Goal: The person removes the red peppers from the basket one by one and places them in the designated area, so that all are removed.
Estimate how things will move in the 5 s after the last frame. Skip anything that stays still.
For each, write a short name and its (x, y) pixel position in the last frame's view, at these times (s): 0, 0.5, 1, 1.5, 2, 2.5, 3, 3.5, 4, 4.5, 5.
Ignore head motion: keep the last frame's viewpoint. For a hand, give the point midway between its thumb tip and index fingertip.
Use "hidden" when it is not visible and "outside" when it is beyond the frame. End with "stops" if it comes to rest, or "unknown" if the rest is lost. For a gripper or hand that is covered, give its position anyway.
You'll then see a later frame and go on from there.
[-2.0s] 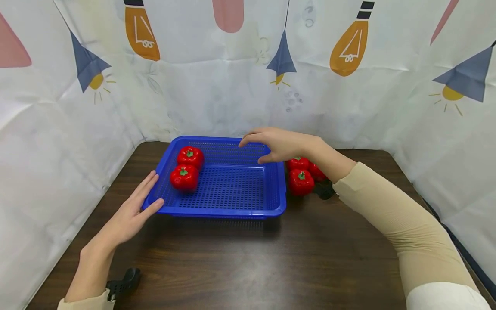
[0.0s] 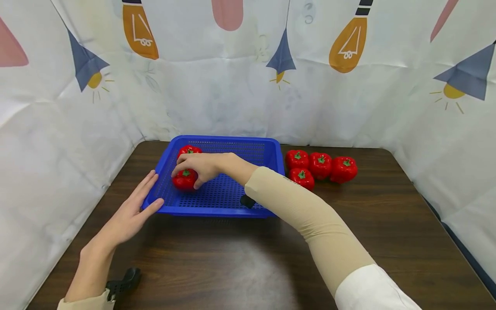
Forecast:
red bell pepper: (185, 179) (188, 181) (199, 183) (214, 178) (234, 172) (261, 160) (296, 155) (325, 164) (332, 181) (329, 185) (327, 186)
right hand: (173, 184) (177, 187) (188, 189) (204, 182) (225, 176) (253, 163) (291, 157) (321, 166) (329, 183) (325, 188) (323, 189)

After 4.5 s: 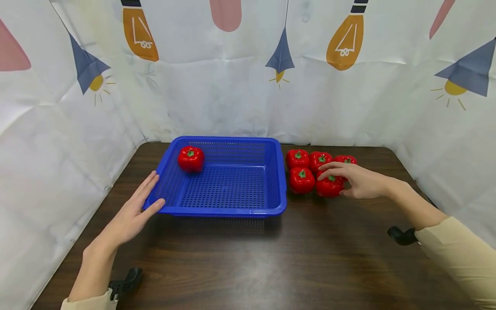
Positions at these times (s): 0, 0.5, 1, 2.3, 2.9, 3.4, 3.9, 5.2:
red bell pepper: (191, 159) (191, 159) (191, 159) (191, 159) (191, 159) (191, 159) (188, 160) (208, 169)
right hand: (326, 188) (324, 188) (324, 187) (255, 148) (204, 155) (183, 161) (176, 164) (195, 170)

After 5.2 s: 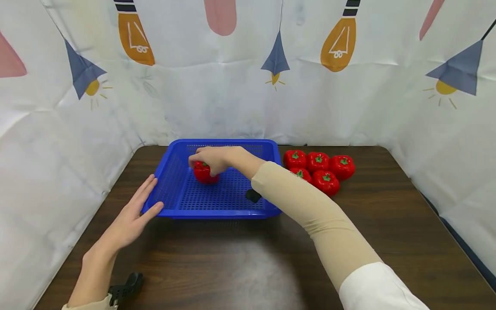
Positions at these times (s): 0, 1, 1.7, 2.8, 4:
red bell pepper: (205, 171) (247, 160) (292, 154) (362, 176) (349, 186)
right hand: (192, 172) (237, 163) (285, 156) (361, 180) (346, 193)

